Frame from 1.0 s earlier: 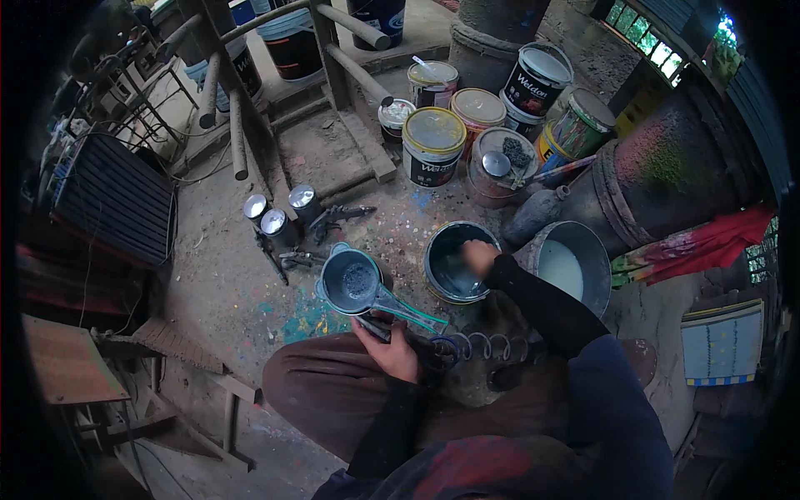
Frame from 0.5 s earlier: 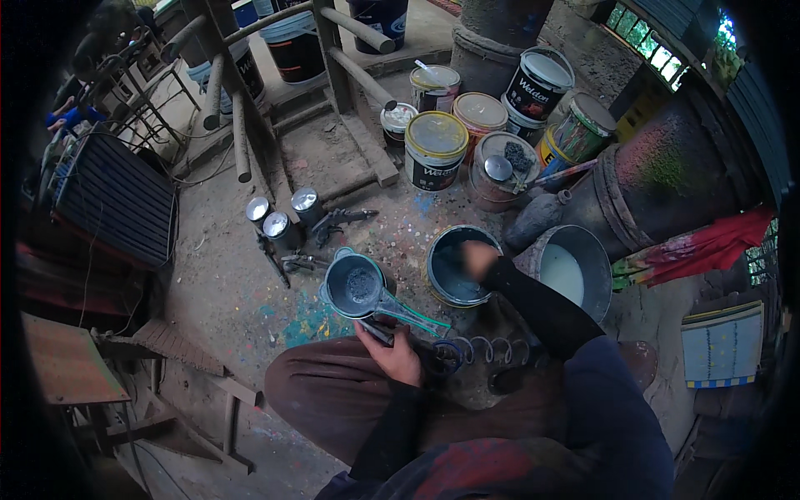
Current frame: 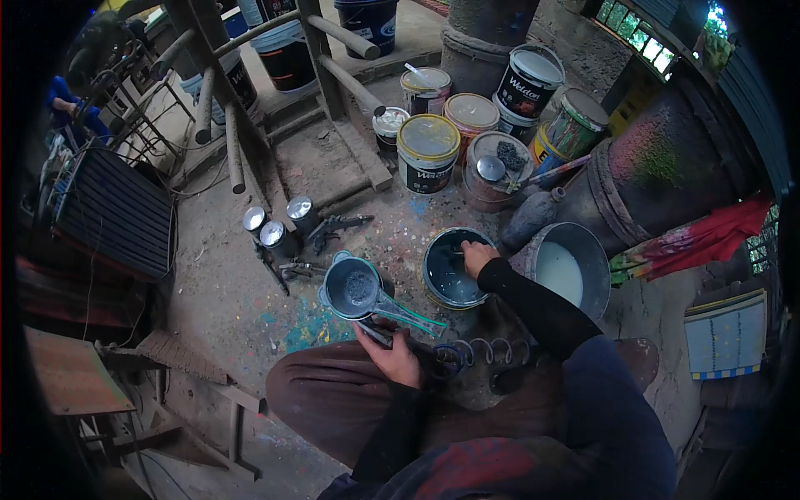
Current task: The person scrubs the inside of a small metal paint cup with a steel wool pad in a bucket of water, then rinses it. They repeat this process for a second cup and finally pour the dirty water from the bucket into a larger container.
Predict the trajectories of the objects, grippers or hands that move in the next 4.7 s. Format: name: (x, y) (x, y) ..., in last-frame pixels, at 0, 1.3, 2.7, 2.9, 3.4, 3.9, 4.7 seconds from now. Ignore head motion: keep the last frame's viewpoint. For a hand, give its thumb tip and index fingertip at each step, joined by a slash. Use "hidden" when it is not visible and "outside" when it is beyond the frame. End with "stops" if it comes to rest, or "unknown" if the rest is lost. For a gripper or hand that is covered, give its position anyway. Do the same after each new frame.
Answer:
small dark paint-covered stirring tool: (458, 255) (454, 272) (460, 250) (455, 259) (444, 280) (445, 277) (447, 254)
right hand: (466, 261)/(467, 256) (462, 279)/(464, 279) (470, 256)/(470, 258) (460, 282)/(461, 280) (454, 281)/(456, 278) (457, 279)/(460, 278) (454, 259)/(456, 259)

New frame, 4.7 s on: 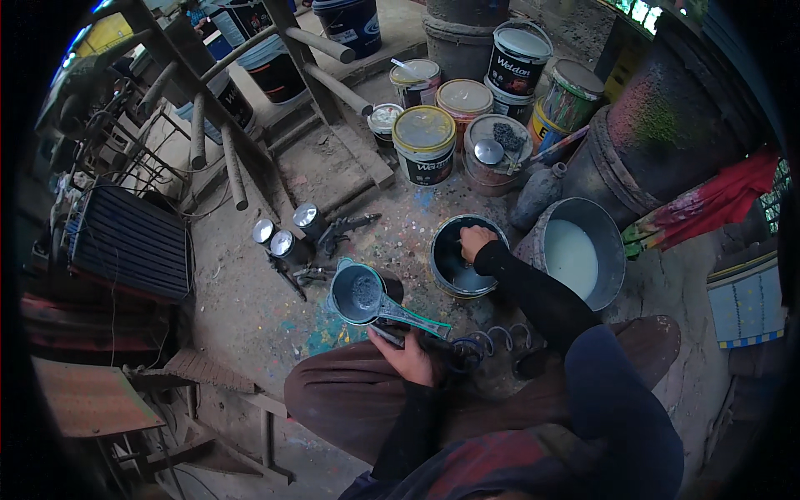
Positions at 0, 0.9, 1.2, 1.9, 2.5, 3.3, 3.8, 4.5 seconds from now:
small dark paint-covered stirring tool: (458, 242) (449, 248) (451, 249) (458, 253) (456, 256) (452, 262) (451, 248) hidden
right hand: (464, 247)/(467, 247) (459, 249)/(463, 251) (457, 280)/(458, 278) (467, 250)/(471, 251) (460, 279)/(464, 278) (463, 280)/(465, 278) (454, 260)/(457, 261) (463, 263)/(467, 261)

